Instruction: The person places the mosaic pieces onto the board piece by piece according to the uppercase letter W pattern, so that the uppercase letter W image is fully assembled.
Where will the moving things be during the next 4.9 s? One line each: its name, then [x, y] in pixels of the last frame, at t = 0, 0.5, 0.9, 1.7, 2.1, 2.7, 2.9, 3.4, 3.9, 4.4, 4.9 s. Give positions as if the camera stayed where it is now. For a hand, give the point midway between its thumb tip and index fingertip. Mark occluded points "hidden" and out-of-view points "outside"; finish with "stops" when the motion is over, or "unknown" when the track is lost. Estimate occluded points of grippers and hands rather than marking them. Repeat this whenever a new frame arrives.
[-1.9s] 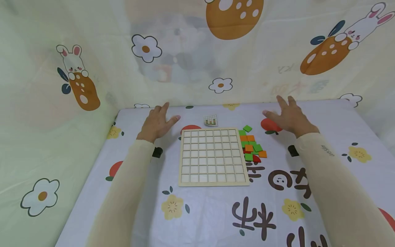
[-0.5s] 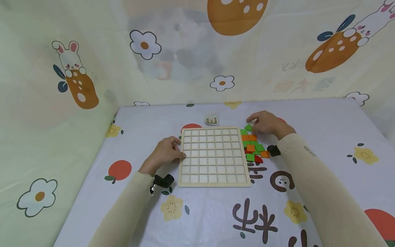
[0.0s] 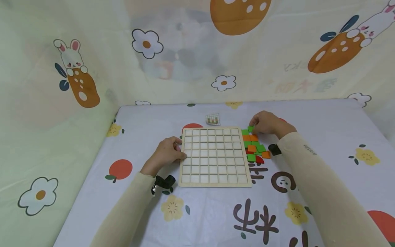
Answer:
green square tile: [251, 128] [251, 129] [252, 128] [255, 129] [250, 128] [238, 137] [235, 138] [230, 142] stops
right hand: [256, 130] [255, 129] [256, 127] [258, 130] [253, 130] [243, 138] [240, 140] [235, 144] stops

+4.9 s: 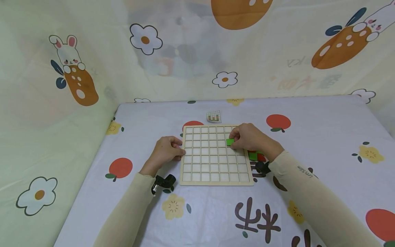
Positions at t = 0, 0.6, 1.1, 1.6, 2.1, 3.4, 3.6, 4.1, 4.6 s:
right hand: [235, 144] [235, 144] [235, 143] [235, 143] [235, 143] [255, 144] [256, 141] [256, 145] [256, 147]

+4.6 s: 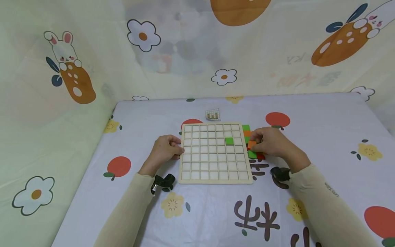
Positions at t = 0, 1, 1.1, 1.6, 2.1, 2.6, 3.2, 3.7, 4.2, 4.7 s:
orange square tile: [252, 144] [249, 141] [248, 141] [246, 142] [241, 143] [237, 143] [232, 146] stops
right hand: [255, 146] [252, 139] [252, 140] [251, 142] [246, 144] [242, 145] [239, 147] stops

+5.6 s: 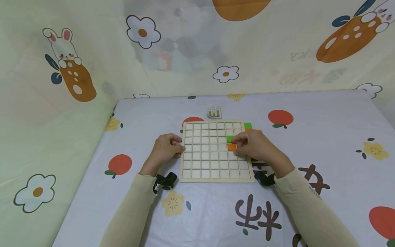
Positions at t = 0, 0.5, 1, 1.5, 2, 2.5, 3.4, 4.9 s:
right hand: [238, 147] [252, 145] [258, 153] [259, 153] [260, 154] [260, 156] [260, 156] [252, 155]

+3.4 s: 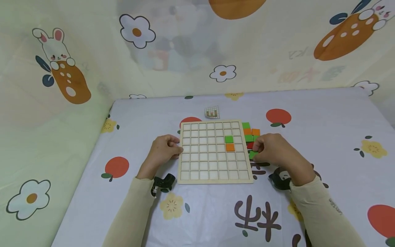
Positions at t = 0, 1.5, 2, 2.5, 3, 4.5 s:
green square tile: [252, 155] [244, 155] [244, 155] [241, 152] [239, 151] [231, 155]
right hand: [259, 156] [250, 155] [250, 155] [246, 151] [244, 152] [237, 155]

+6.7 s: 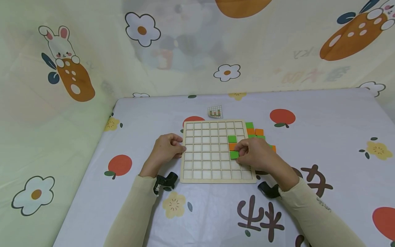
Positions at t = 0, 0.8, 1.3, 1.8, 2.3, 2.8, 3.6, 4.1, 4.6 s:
red mosaic tile: hidden hidden [264, 156] [263, 154] [263, 153] [264, 154] [261, 157] [257, 160] [256, 160]
right hand: [242, 156] [241, 155] [258, 143] [268, 154] [267, 155] [266, 157] [264, 157] [259, 160] [257, 158]

